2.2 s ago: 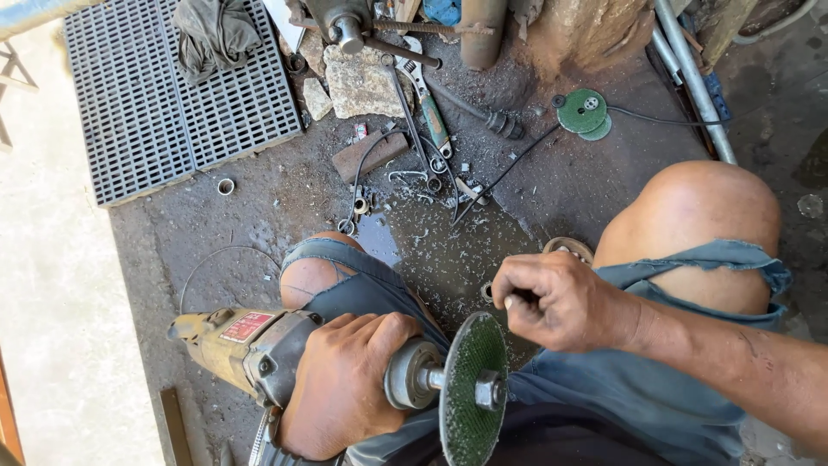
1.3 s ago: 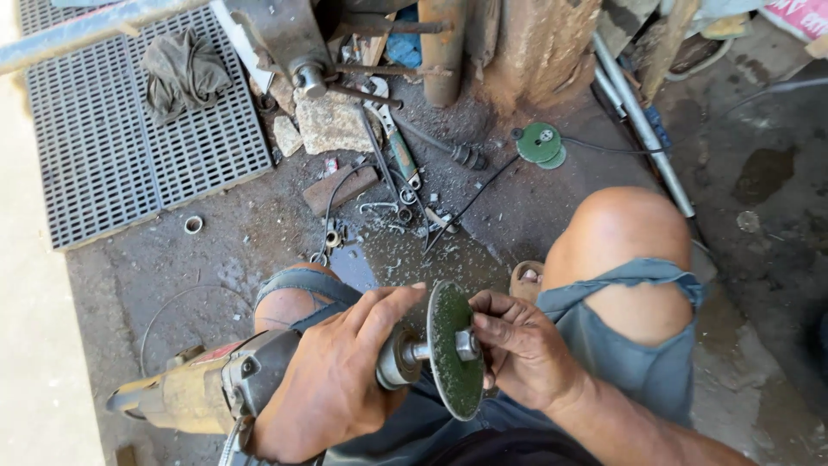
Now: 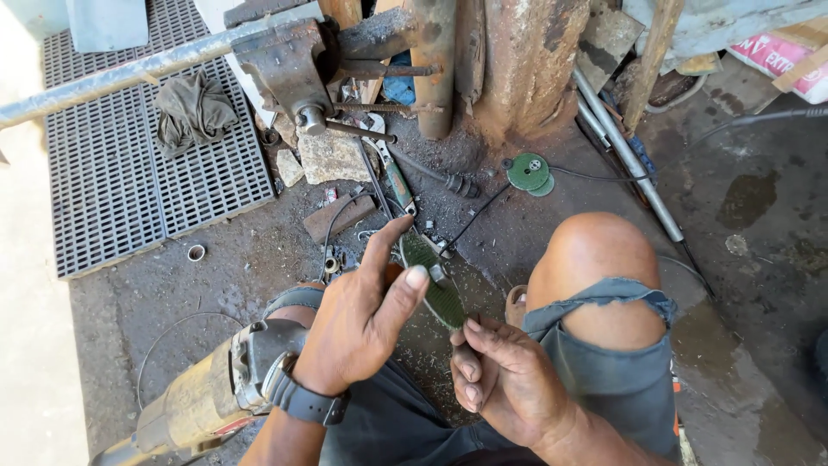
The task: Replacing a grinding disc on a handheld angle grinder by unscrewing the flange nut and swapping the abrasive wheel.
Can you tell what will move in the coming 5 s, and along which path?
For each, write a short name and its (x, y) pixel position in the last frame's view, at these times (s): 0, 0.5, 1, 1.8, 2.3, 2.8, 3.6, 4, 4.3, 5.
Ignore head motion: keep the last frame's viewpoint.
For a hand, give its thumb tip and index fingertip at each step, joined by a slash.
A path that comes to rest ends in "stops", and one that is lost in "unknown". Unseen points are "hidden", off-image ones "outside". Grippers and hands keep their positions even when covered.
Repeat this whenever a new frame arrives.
yellow and grey handheld grinder: (239, 375) (238, 371) (231, 366) (240, 380) (271, 354) (305, 328) (286, 341) (275, 349) (244, 373) (249, 383)
large green grinding disc: (433, 278) (447, 251) (445, 248) (423, 275) (421, 262) (441, 261) (385, 333) (422, 306) (428, 290) (425, 291)
left hand: (417, 273)/(408, 217) (431, 224)/(418, 202) (423, 216)/(424, 212) (451, 320)/(386, 219) (412, 278)/(378, 201) (431, 274)/(410, 219) (385, 358)/(349, 276) (407, 308)/(400, 256) (407, 269)/(410, 242) (456, 316)/(414, 252)
right hand: (474, 326)/(462, 339) (470, 305)/(475, 280) (471, 297)/(483, 288) (444, 335)/(464, 340) (454, 327)/(471, 321) (468, 306)/(459, 287) (507, 411)/(492, 394) (439, 368)/(436, 285) (433, 336)/(422, 262) (434, 339)/(423, 277)

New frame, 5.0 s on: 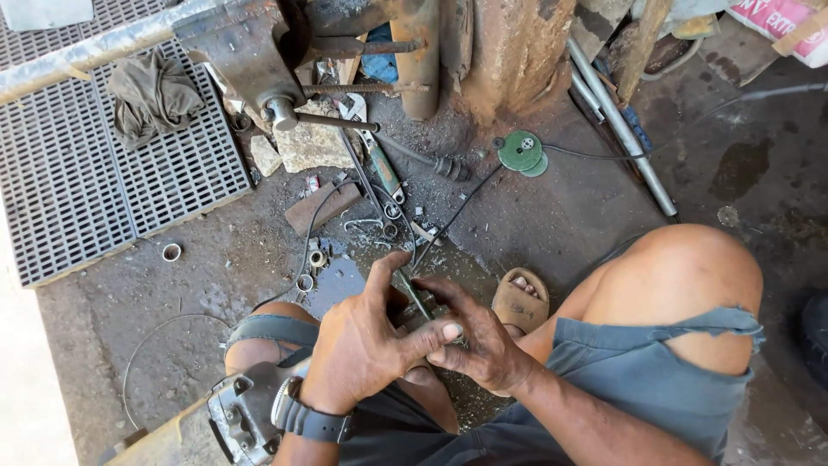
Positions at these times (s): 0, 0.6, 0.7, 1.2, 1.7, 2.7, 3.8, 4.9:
yellow and grey handheld grinder: (222, 421) (221, 418) (221, 418) (232, 423) (239, 427) (241, 436) (231, 423) (323, 357)
large green grinding disc: (418, 300) (426, 309) (428, 310) (427, 292) (437, 295) (423, 338) (427, 344) (374, 343)
left hand: (453, 329)/(403, 255) (415, 277)/(398, 253) (416, 277)/(398, 253) (396, 261)/(383, 238) (452, 366)/(444, 353) (422, 361)/(396, 312) (418, 372)/(409, 328) (318, 373)/(333, 351)
right hand: (430, 354)/(414, 283) (445, 343)/(423, 283) (448, 341)/(425, 281) (446, 321)/(414, 263) (448, 290)/(421, 263) (437, 403)/(408, 299) (430, 335)/(441, 338) (807, 122)/(780, 126)

